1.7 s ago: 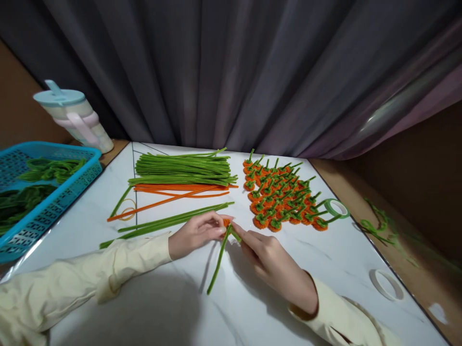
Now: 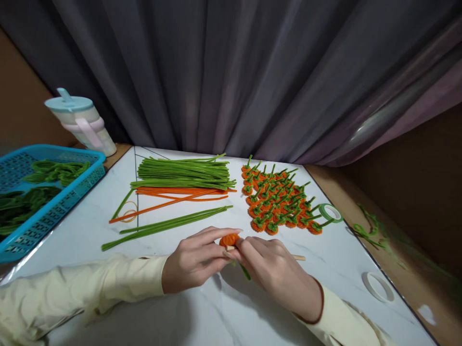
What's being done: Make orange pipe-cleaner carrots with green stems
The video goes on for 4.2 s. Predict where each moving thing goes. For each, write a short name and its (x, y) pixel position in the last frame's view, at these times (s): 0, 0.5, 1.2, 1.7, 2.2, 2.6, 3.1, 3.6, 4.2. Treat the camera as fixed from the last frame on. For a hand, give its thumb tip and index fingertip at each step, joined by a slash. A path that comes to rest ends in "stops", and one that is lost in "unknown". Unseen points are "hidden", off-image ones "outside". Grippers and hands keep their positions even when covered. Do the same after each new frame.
orange pipe-cleaner carrot with green stem: (230, 240) (230, 244) (229, 255) (224, 218) (218, 232) (219, 246) (223, 245) stops
left hand: (228, 256)/(237, 259) (229, 261)/(236, 264) (227, 269)/(233, 273) (224, 228)/(224, 230) (217, 226)/(217, 231) (220, 240)/(224, 245) (224, 238)/(224, 235) (224, 243)/(230, 246) (225, 243)/(231, 246)
right hand: (237, 251)/(244, 264) (238, 256)/(245, 267) (231, 267)/(248, 278) (241, 226)/(241, 230) (234, 229)/(231, 222) (228, 245)/(223, 241) (231, 243)/(226, 241) (236, 246)/(227, 241) (239, 246)/(229, 238)

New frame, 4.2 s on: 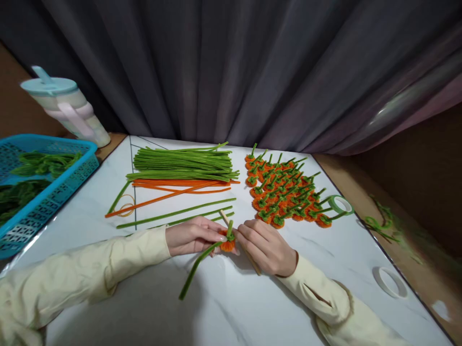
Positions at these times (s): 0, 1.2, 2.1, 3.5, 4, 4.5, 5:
orange pipe-cleaner carrot with green stem: (227, 244) (228, 241) (229, 240) (224, 237) (225, 239) (229, 247) (230, 255)
left hand: (227, 240)/(234, 242) (229, 251)/(236, 239) (225, 243)/(235, 245) (231, 237)/(226, 230) (229, 237)/(226, 230) (232, 242)/(228, 235) (233, 252)/(229, 244)
right hand: (243, 244)/(232, 235) (239, 250)/(237, 250) (235, 242)/(236, 245) (236, 244)/(233, 242) (241, 249)/(233, 241) (237, 244)/(231, 237) (235, 257)/(239, 256)

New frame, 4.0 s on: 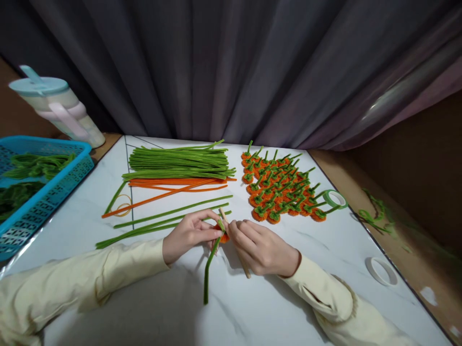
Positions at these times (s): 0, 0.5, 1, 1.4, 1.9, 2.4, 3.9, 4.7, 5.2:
orange pipe-cleaner carrot with green stem: (222, 235) (226, 243) (227, 251) (226, 248) (227, 233) (229, 238) (229, 247) (226, 248) (225, 229)
left hand: (225, 233)/(223, 227) (229, 238)/(225, 231) (229, 247)/(225, 239) (228, 242)/(225, 235) (226, 233)/(231, 225) (227, 235)/(224, 224) (228, 241)/(225, 235) (224, 240)/(223, 234) (223, 234)/(229, 223)
right hand: (237, 244)/(229, 237) (233, 239)/(228, 233) (232, 252)/(236, 251) (230, 245)/(235, 245) (237, 231)/(235, 235) (238, 233)/(231, 227) (243, 243)/(228, 236) (239, 249)/(230, 235) (245, 233)/(239, 231)

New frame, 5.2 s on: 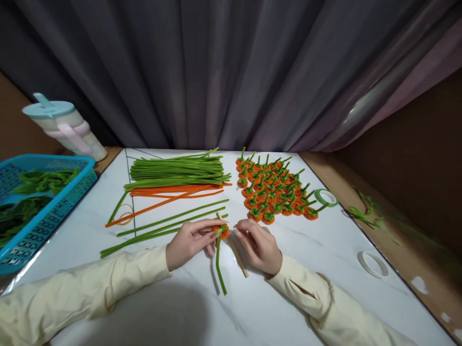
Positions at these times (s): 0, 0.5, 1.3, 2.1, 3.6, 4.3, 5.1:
orange pipe-cleaner carrot with green stem: (222, 231) (222, 231) (223, 238) (220, 243) (221, 248) (226, 249) (225, 241)
left hand: (220, 235)/(225, 226) (223, 236)/(227, 223) (227, 238)/(229, 228) (224, 235)/(230, 233) (220, 240)/(216, 251) (226, 248)/(232, 243) (222, 242)/(228, 231)
right hand: (240, 233)/(235, 231) (229, 248)/(239, 254) (221, 248)/(228, 250) (226, 245)/(230, 246) (227, 246)/(222, 250) (240, 247)/(235, 249) (244, 248)/(248, 256)

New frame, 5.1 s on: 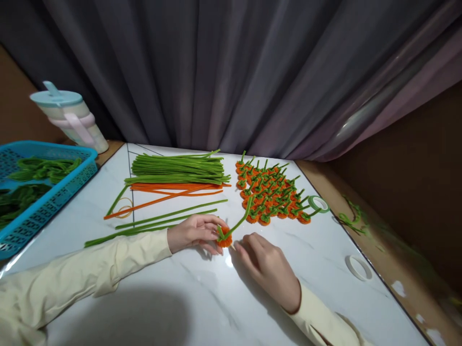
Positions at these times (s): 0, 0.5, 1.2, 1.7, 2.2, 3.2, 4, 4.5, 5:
orange pipe-cleaner carrot with green stem: (224, 237) (223, 232) (219, 228) (218, 229) (219, 231) (217, 220) (216, 222) (215, 241) (214, 244)
thin wooden stick: (234, 248) (241, 235) (237, 237) (249, 260) (235, 240) (234, 234) (239, 231) hidden hidden
left hand: (222, 237)/(227, 228) (222, 237)/(226, 223) (220, 235)/(226, 221) (220, 236)/(221, 225) (221, 230)/(223, 225) (221, 224)/(230, 217) (217, 213)/(227, 218) (221, 230)/(220, 238) (221, 230)/(218, 241)
right hand: (241, 246)/(244, 254) (252, 247)/(240, 240) (236, 238)/(229, 221) (229, 242)/(223, 225) (239, 248)/(218, 221) (235, 240)/(219, 220) (245, 236)/(238, 224) (230, 248)/(221, 241) (227, 257)/(220, 251)

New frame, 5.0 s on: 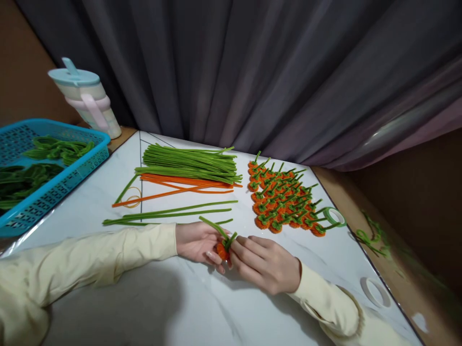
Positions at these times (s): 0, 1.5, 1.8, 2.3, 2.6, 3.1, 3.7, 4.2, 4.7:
orange pipe-cleaner carrot with green stem: (224, 249) (235, 251) (236, 256) (241, 256) (238, 262) (240, 251) stops
left hand: (232, 235)/(228, 246) (236, 241)/(225, 247) (243, 256)/(230, 271) (246, 242)/(228, 251) (246, 248)/(225, 265) (247, 237)/(230, 253) (241, 240)/(229, 253) (240, 241)/(228, 254) (242, 252)/(227, 261)
right hand: (237, 266)/(230, 257) (251, 266)/(240, 251) (250, 269)/(242, 255) (253, 264)/(247, 254) (247, 271)/(244, 259) (255, 267)/(244, 253) (259, 256)/(241, 248) (254, 266)/(242, 256) (264, 261)/(248, 268)

